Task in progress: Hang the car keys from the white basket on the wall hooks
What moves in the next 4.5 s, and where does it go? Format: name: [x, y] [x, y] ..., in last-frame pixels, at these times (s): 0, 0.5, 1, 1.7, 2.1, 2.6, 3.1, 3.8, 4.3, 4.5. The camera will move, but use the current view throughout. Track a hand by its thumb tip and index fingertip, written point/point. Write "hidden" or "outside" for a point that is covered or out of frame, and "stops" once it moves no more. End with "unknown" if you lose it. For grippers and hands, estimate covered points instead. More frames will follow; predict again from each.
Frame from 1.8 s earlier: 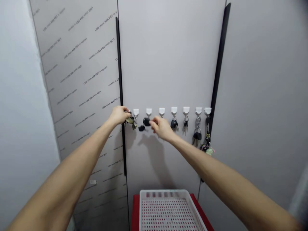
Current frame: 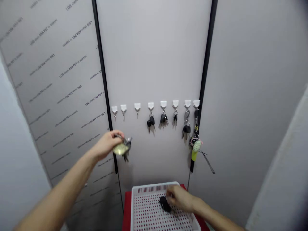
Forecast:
black and silver key bunch: [127, 151] [150, 208] [148, 200] stops
key bunch with olive-green charm: [121, 148] [151, 221] [158, 217] stops
black-headed key bunch: [151, 122] [151, 122] [151, 122] [151, 103] [160, 197] [163, 207] [166, 219] stops
bunch of several black-headed keys: [164, 119] [163, 118] [162, 112] [180, 218] stops
car key with silver clasp: [186, 126] [186, 126] [186, 126] [186, 126] [187, 125] [188, 125] [188, 120] [165, 198] stops
lanyard keychain with neon tag: [195, 141] [195, 141] [195, 141] [195, 141] [195, 141] [195, 141] [195, 141] [195, 141] [194, 135] [183, 164]
left hand: [123, 143]/[124, 139] [149, 212]/[155, 212] [154, 130]/[146, 122] [153, 105]/[153, 103] [158, 198]/[161, 189] unknown
right hand: [171, 195]/[167, 196] [162, 120]/[164, 115] [164, 105]/[163, 110] [174, 166]/[169, 164] [180, 114]/[181, 110] [190, 121]/[190, 121] [188, 112]/[192, 119] [200, 130]/[201, 126] [197, 116]/[195, 118] [185, 143]/[184, 146]

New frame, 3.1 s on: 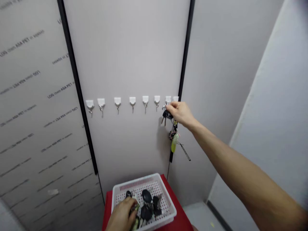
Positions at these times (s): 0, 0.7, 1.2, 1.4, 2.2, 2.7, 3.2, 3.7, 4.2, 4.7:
car key with silver clasp: [167, 114] [145, 191] stops
lanyard keychain with neon tag: [174, 135] [174, 135] [173, 128] [163, 156] [148, 199] [148, 199] [146, 197] [147, 190] [159, 180] [185, 137]
left hand: [135, 211]/[139, 206] [133, 208]/[137, 206] [135, 208]/[138, 205] [134, 209]/[137, 206] [124, 146]/[132, 164] [136, 141]/[144, 162] [142, 206]/[142, 192] [134, 193]/[135, 193] [155, 154]/[155, 147] [178, 150]/[177, 143]
right hand: [167, 107]/[171, 113] [178, 123]/[179, 119] [176, 110]/[174, 113] [164, 137]/[164, 139] [157, 143]/[156, 162] [157, 139]/[157, 159] [148, 207]/[142, 191] [151, 177]/[152, 184] [156, 158]/[154, 163] [182, 110]/[177, 114]

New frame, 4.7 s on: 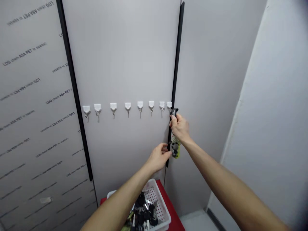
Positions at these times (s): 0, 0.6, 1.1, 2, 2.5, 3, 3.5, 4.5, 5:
black-headed key bunch: hidden hidden hidden hidden [140, 202] [140, 202] [140, 202] [139, 200] [137, 182]
car key with silver clasp: [141, 201] [141, 201] [141, 201] [139, 189] [144, 176] [162, 128] [163, 121] [162, 125] [162, 125]
lanyard keychain with neon tag: [175, 141] [176, 142] [168, 143] stops
left hand: [170, 154]/[169, 147] [156, 168]/[157, 164] [129, 205]/[129, 197] [136, 190]/[137, 182] [142, 171]/[145, 163] [148, 150]/[150, 138] [143, 167]/[145, 159] [137, 211]/[139, 195] [142, 187]/[139, 174]
right hand: [172, 116]/[169, 120] [170, 120]/[170, 124] [152, 179]/[148, 170] [140, 178]/[139, 184] [143, 171]/[141, 173] [162, 120]/[159, 124] [163, 112]/[161, 115] [141, 203]/[139, 198] [139, 180]/[139, 178]

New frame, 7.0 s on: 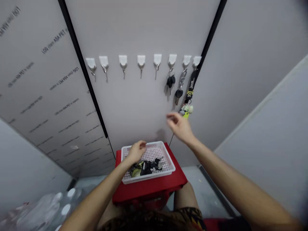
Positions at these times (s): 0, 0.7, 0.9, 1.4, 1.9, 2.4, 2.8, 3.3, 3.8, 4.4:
bunch of several black-headed keys: [157, 165] [152, 154] [153, 144] [153, 116] [156, 81] stops
small black-headed key bunch: [147, 165] [147, 165] [147, 165] [147, 165] [147, 165] [147, 165] [143, 161] [147, 154] [144, 114] [136, 76]
left hand: [146, 149]/[148, 144] [145, 155]/[147, 156] [150, 146]/[150, 141] [154, 118]/[153, 112] [153, 87]/[152, 80] [147, 105]/[148, 97] [139, 164]/[142, 158] [140, 160]/[142, 156] [150, 119]/[150, 118] [141, 82]/[141, 83]
right hand: [168, 124]/[165, 119] [157, 151]/[156, 153] [157, 141]/[157, 144] [159, 114]/[158, 117] [161, 72]/[160, 75] [163, 75]/[159, 73] [148, 163]/[144, 158] [149, 148]/[149, 150] [149, 109]/[148, 111] [145, 71]/[140, 70]

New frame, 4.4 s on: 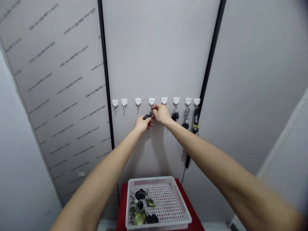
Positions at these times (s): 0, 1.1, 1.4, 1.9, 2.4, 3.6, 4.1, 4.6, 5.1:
black and silver key bunch: [141, 195] [142, 196] [139, 196] [140, 197] [139, 194] [139, 194] [140, 195] [133, 169] [120, 116]
key bunch with olive-green charm: [140, 215] [144, 211] [144, 192] [145, 183] [149, 179] [136, 122] stops
left hand: [151, 118]/[152, 119] [143, 199]/[147, 188] [142, 186]/[143, 186] [146, 167]/[144, 167] [147, 168]/[147, 160] [135, 150]/[137, 145] [138, 198]/[140, 190] [137, 170]/[138, 167] [122, 116]/[123, 116]
right hand: [155, 110]/[151, 108] [147, 188]/[147, 191] [149, 178]/[150, 180] [149, 178]/[149, 173] [152, 165]/[150, 167] [142, 140]/[140, 136] [145, 192]/[143, 194] [134, 161]/[135, 163] [124, 109]/[122, 106]

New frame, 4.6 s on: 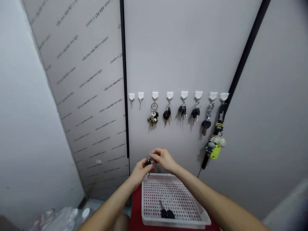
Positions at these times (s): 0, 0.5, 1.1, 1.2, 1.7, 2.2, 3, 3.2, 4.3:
black and silver key bunch: [149, 162] [137, 109] [139, 114] stops
black-headed key bunch: [167, 214] [167, 214] [167, 214] [167, 214] [159, 210] [156, 190] [127, 107] [127, 106] [132, 111]
left hand: [154, 164]/[154, 161] [139, 109]/[140, 109] [153, 180]/[156, 175] [158, 193]/[160, 188] [158, 206]/[162, 201] [156, 200]/[163, 191] [129, 111]/[130, 116] [129, 111]/[131, 116] [155, 123]/[141, 106]
right hand: [150, 155]/[151, 157] [141, 102]/[139, 99] [169, 207]/[160, 196] [172, 219]/[164, 206] [166, 216]/[162, 216] [160, 186]/[159, 191] [130, 103]/[131, 104] [131, 103]/[130, 105] [166, 125]/[178, 105]

